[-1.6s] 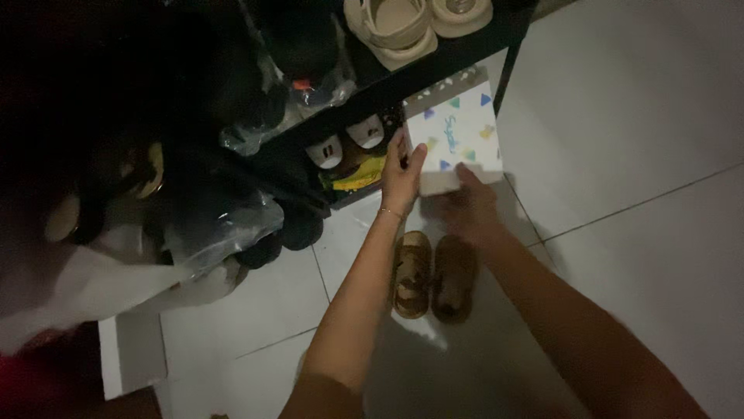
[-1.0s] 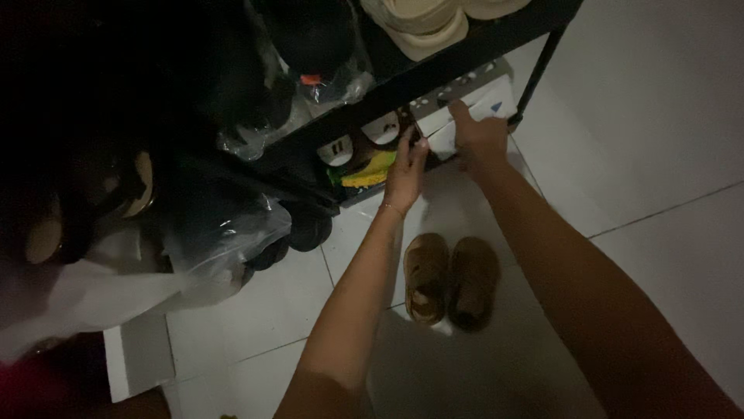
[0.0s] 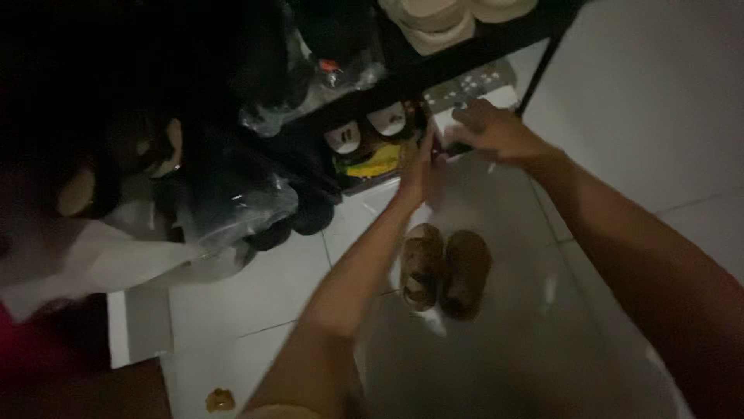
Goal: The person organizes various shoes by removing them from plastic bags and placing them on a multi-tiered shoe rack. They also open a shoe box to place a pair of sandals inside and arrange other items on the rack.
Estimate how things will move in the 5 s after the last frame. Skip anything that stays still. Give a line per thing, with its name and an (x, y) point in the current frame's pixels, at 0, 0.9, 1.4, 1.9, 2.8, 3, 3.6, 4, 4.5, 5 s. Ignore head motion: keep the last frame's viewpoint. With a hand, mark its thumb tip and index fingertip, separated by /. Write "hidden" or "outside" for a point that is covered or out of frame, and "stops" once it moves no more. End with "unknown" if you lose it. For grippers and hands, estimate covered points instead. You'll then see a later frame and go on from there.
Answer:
pair of small brown sandals: (444, 271) (476, 234) (445, 117) (446, 92) (462, 79) stops
brown cardboard shoe box: hidden hidden hidden hidden outside outside (702, 300) (653, 306) (597, 279) (565, 256)
left hand: (442, 162)/(437, 132) (467, 268)/(435, 223) (441, 122)/(433, 107) (431, 129)/(423, 127) outside outside (644, 294)/(641, 264) (629, 289)/(581, 230) (554, 275)/(523, 212) (531, 251)/(506, 246)
right hand: (450, 150)/(463, 120) (487, 250)/(499, 231) (460, 114)/(486, 75) (448, 122)/(463, 84) outside outside (714, 378)/outside (726, 346)/(724, 290) (730, 311)/(698, 295) (580, 295)/(609, 239)

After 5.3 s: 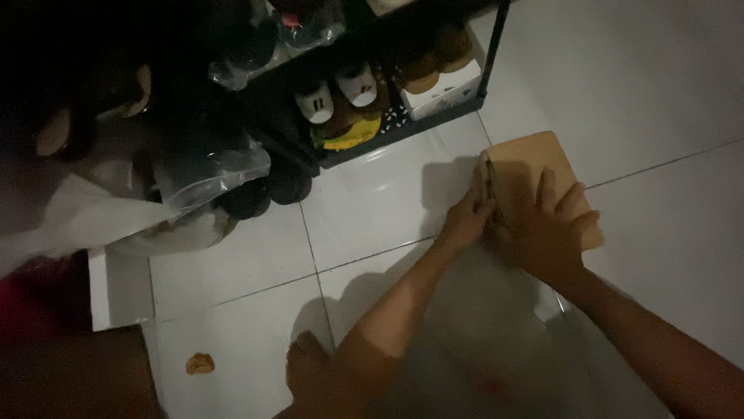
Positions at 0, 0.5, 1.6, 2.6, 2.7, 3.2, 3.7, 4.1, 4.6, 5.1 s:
brown cardboard shoe box: (537, 192) (518, 194) (480, 204) (319, 106) (310, 108) (319, 96) (308, 91) (303, 89) (289, 101) (215, 91)
pair of small white sneakers: (336, 93) (336, 93) (369, 273) (348, 254) (348, 254) (348, 254) (348, 254) (348, 254) (348, 254) (359, 237)
left hand: (493, 198)/(483, 187) (433, 148)/(408, 130) (411, 242)/(385, 226) (296, 134)/(309, 132) (290, 125)/(298, 126) (283, 117)/(295, 110) (267, 115)/(281, 116) (333, 131)/(290, 116) (309, 135)/(305, 113) (350, 248)/(332, 220)
right hand: (489, 229)/(524, 179) (511, 214)/(543, 169) (501, 214)/(502, 181) (363, 91)/(379, 79) (358, 82)/(373, 81) (348, 59)/(359, 69) (350, 71)/(358, 87) (330, 115)/(357, 106) (335, 111)/(336, 97) (360, 284)/(355, 259)

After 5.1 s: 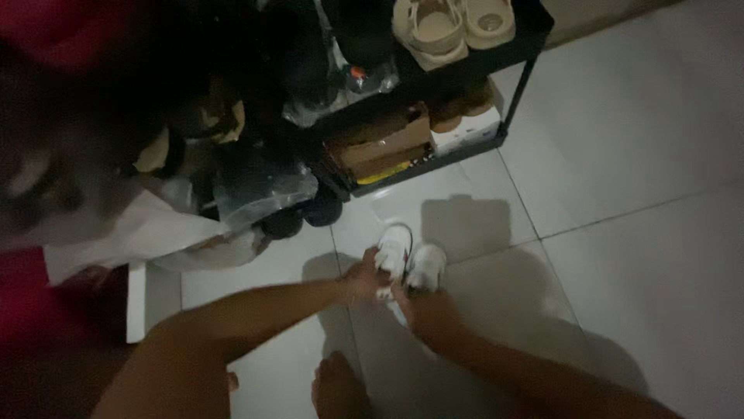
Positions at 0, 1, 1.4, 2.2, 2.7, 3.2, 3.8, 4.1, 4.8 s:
pair of small white sneakers: (409, 265) (464, 217) (392, 132) (356, 126) hidden hidden (321, 158) stops
left hand: (398, 276)/(377, 247) (397, 173)/(385, 144) (376, 173)/(366, 144) (369, 153)/(335, 140) (359, 141)/(357, 150) (366, 147)/(362, 160) (381, 263)/(380, 247) (375, 317)/(370, 291) (299, 320)/(312, 309)
right hand: (413, 312)/(406, 287) (456, 271)/(452, 235) (399, 185)/(400, 160) (370, 135)/(371, 110) (387, 129)/(403, 131) (379, 136)/(398, 137) (377, 273)/(383, 257) (344, 273)/(345, 253) (353, 322)/(369, 290)

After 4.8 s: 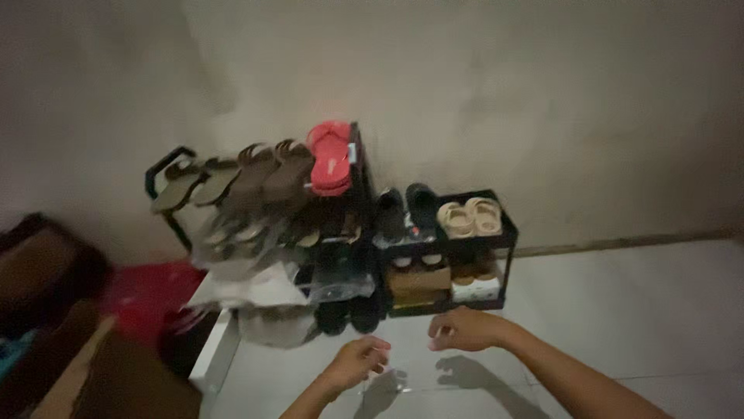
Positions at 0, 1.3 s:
left hand: (382, 351)/(386, 353) (294, 309)/(284, 347)
right hand: (428, 343)/(434, 338) (504, 179)/(477, 183)

